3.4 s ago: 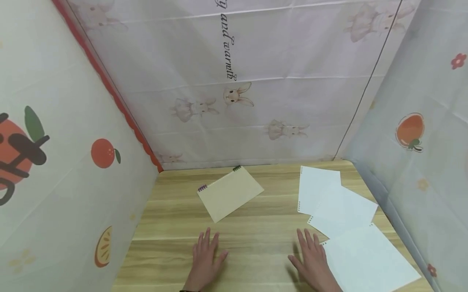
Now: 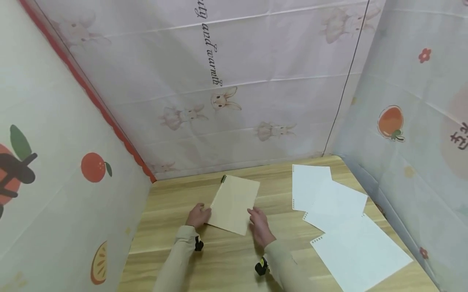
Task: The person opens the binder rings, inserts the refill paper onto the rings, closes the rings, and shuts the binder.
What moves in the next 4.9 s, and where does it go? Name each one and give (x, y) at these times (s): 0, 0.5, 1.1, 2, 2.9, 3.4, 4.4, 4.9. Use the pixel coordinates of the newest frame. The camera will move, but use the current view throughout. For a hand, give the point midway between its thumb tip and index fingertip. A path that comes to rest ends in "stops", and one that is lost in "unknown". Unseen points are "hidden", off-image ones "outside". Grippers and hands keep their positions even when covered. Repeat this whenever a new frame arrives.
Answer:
tan ring binder: (233, 204) (241, 209) (253, 218) (260, 230) stops
left hand: (204, 206) (219, 217) (234, 231) (238, 245) (252, 253) stops
right hand: (248, 208) (258, 207) (271, 216) (279, 228) (261, 208) (263, 202) (262, 199) (265, 197)

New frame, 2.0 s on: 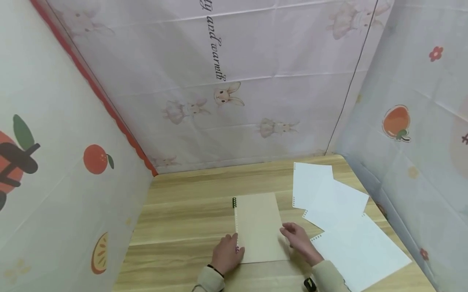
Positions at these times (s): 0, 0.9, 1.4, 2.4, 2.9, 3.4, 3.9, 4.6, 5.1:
left hand: (238, 241) (251, 249) stops
right hand: (279, 226) (262, 205) (263, 199) (263, 196) (265, 194) (272, 221) (277, 225) (280, 220) (273, 216)

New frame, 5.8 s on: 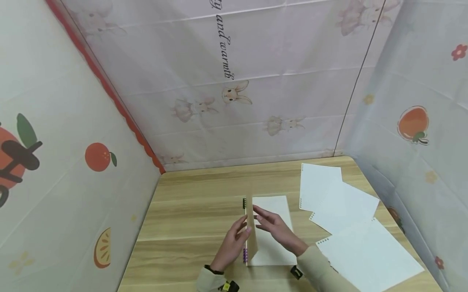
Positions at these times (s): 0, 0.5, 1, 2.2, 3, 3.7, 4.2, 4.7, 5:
tan ring binder: (261, 230) (256, 229) (249, 228) (246, 232) (245, 232) (247, 233) (251, 238) stops
left hand: (245, 220) (232, 217) (214, 222) (209, 229) (232, 231) (235, 234) unknown
right hand: (251, 210) (238, 227) (263, 235) (262, 233) (249, 230) (251, 231) (255, 234) unknown

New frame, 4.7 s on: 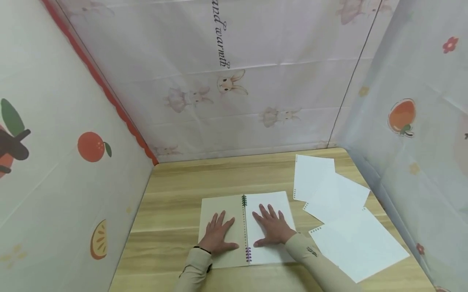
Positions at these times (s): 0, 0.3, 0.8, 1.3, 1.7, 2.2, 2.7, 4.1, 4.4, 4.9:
left hand: (233, 232) (232, 229) (231, 206) (235, 196) stops

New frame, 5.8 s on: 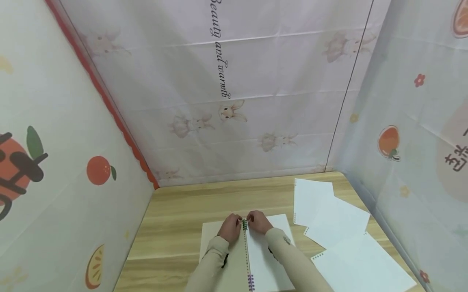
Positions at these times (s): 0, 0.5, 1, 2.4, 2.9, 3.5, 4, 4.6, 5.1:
left hand: (238, 221) (239, 229) (241, 228) (239, 228) (238, 237) (239, 239) (239, 239) (243, 247) (245, 255)
right hand: (245, 221) (245, 229) (245, 229) (245, 229) (254, 235) (254, 235) (255, 234) (248, 246) (247, 254)

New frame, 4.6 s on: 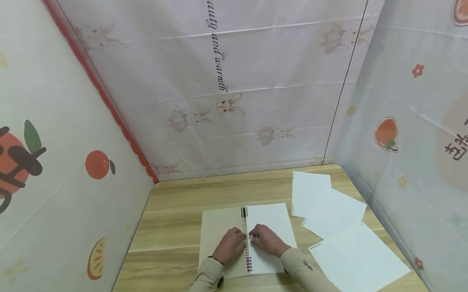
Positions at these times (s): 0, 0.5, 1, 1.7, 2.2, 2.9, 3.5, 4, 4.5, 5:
left hand: (242, 239) (244, 247) (245, 252) stops
right hand: (247, 238) (245, 246) (246, 250) (249, 256) (247, 257) (247, 257) (248, 258) (248, 255) stops

